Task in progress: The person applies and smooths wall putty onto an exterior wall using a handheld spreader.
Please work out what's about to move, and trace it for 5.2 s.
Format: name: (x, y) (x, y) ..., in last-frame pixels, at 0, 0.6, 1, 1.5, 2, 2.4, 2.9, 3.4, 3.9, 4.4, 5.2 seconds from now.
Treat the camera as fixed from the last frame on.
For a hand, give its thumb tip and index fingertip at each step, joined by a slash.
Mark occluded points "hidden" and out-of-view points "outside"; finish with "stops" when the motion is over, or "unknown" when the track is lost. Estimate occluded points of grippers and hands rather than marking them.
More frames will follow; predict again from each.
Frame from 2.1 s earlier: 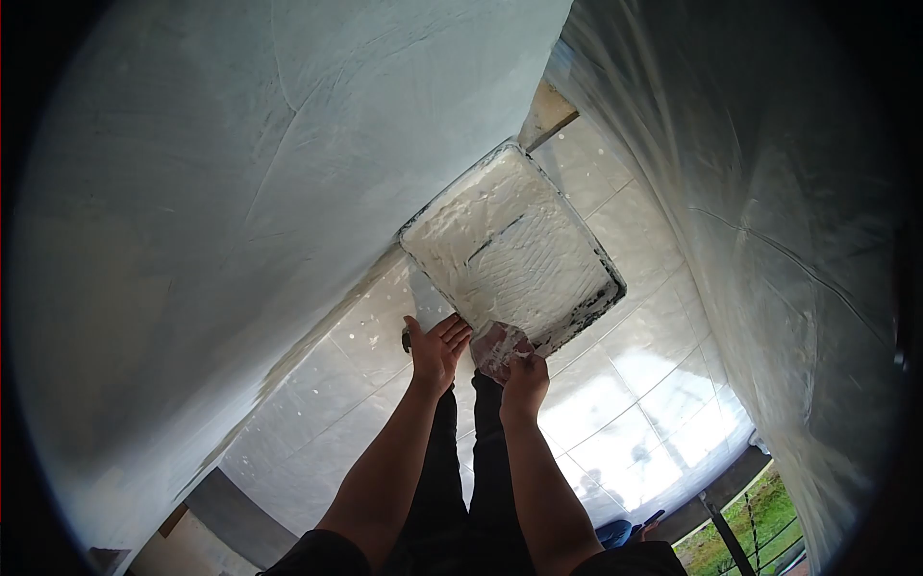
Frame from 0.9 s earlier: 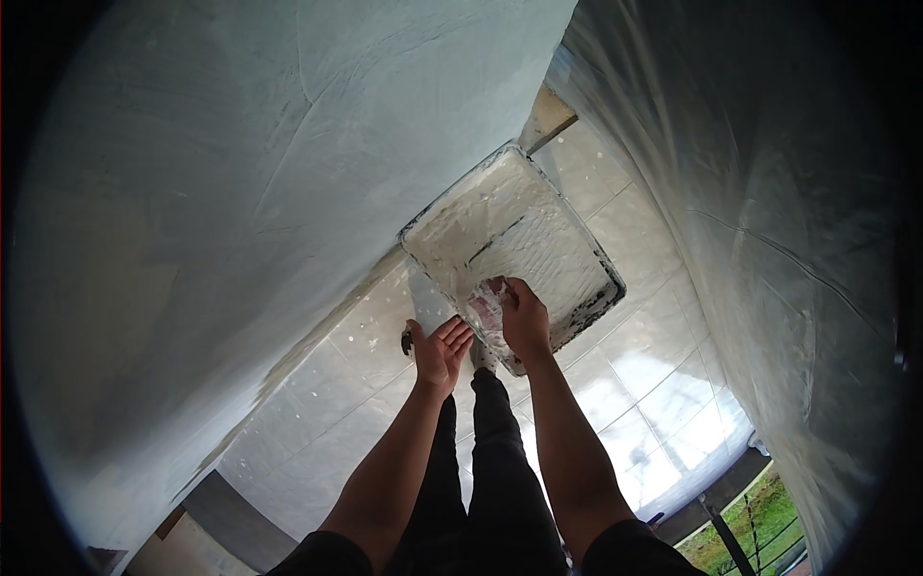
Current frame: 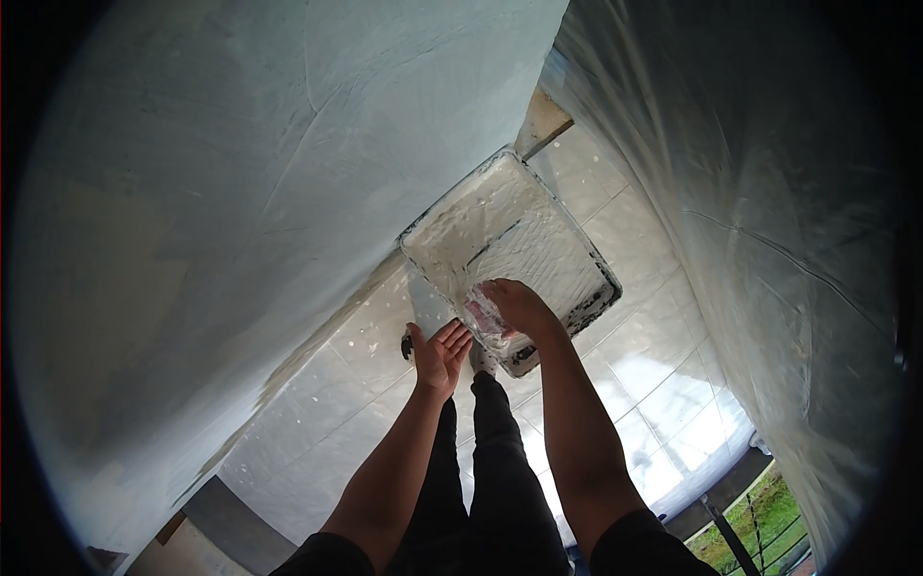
red plastic putty spreader: (487, 311) (495, 315) (515, 343) outside hidden hidden hidden hidden hidden hidden hidden
left hand: (405, 322)/(459, 321) (404, 323)/(456, 321) (362, 357)/(423, 345) (149, 571)/(172, 524) unknown
right hand: (486, 288)/(484, 295) (504, 281)/(502, 298) (565, 313)/(535, 320) unknown

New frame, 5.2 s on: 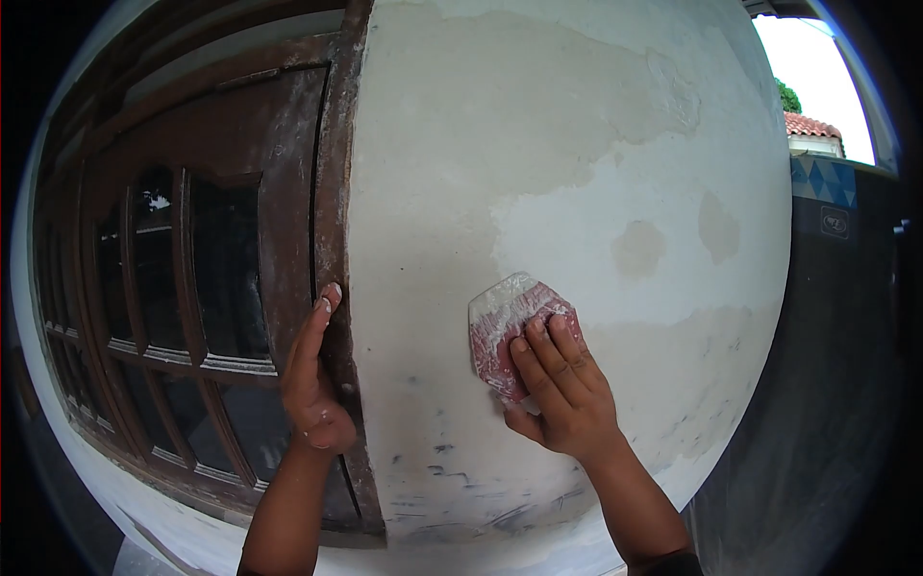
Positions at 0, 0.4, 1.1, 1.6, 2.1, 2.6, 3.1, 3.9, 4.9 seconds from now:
red plastic putty spreader: (521, 336) (527, 344) (551, 337) (562, 343) (548, 326) (544, 348) (541, 369) (543, 369) (550, 369)
right hand: (511, 401)/(519, 349) (515, 404)/(524, 355) (538, 395)/(550, 346) (542, 397)/(553, 347) (541, 386)/(550, 333) unknown

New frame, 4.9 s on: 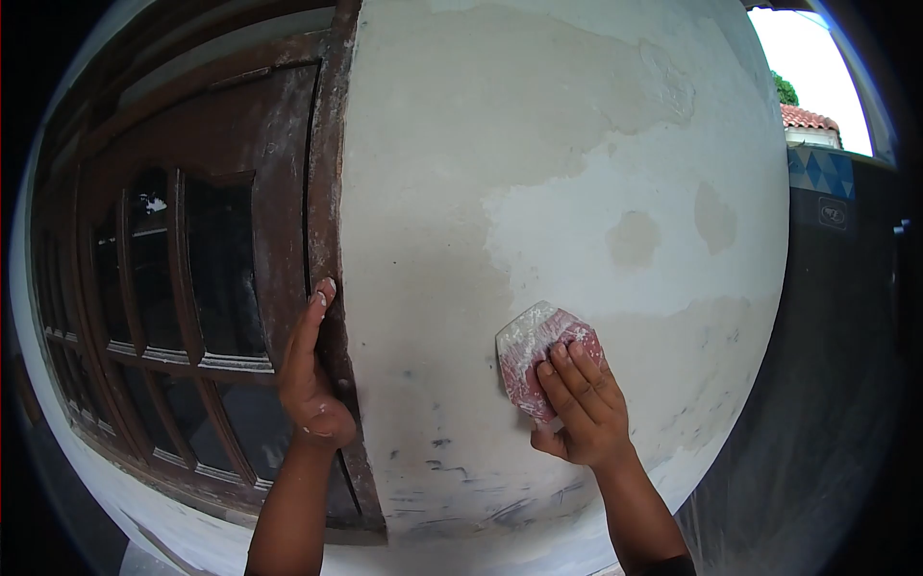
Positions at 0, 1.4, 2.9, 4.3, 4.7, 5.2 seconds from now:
red plastic putty spreader: (547, 361) (519, 330) (516, 372) (486, 398) (468, 415) (466, 426)
right hand: (534, 409)/(539, 363) (512, 391)/(514, 341) (503, 419)/(503, 372) (474, 446)/(473, 403) (463, 462)/(457, 421) (455, 469)/(452, 430)

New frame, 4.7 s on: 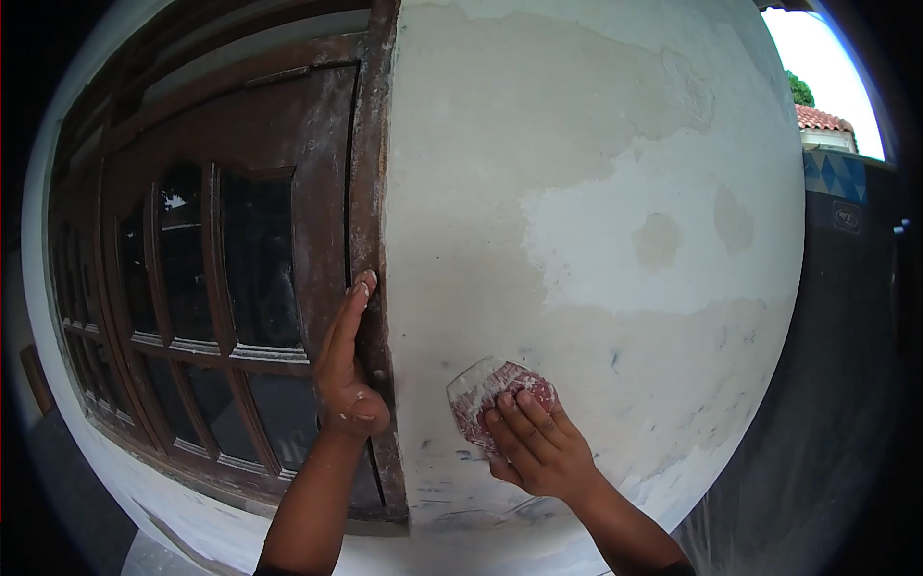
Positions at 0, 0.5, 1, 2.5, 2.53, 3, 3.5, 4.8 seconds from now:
red plastic putty spreader: (499, 406) (497, 417) (486, 415) (528, 361) (529, 357) (524, 343) (511, 348) (642, 559)
right hand: (492, 452)/(489, 412) (485, 458)/(484, 419) (482, 465)/(478, 430) (555, 346)/(559, 331) (557, 344)/(560, 329) (562, 330)/(563, 320) (546, 347)/(551, 334) (673, 552)/(648, 554)

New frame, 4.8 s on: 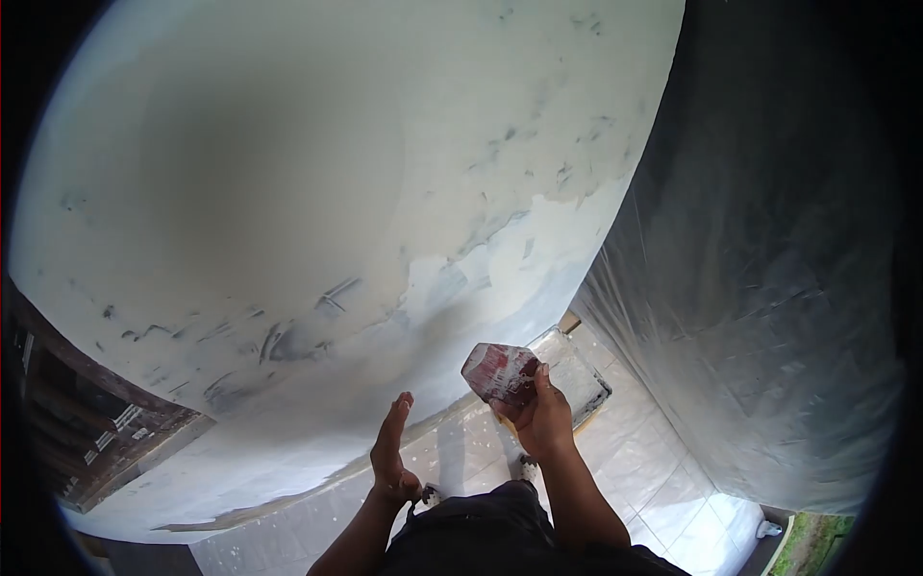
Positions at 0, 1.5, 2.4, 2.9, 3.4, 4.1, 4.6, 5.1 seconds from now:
red plastic putty spreader: (502, 376) (546, 400) (559, 397) (553, 404) stops
left hand: (408, 484)/(400, 403) (510, 399)/(523, 412) (511, 397)/(526, 410) stops
right hand: (545, 367)/(512, 366) (549, 386)/(551, 397) (562, 382)/(565, 394) (559, 390)/(560, 401) (562, 393)/(564, 405) (557, 395)/(560, 405) stops

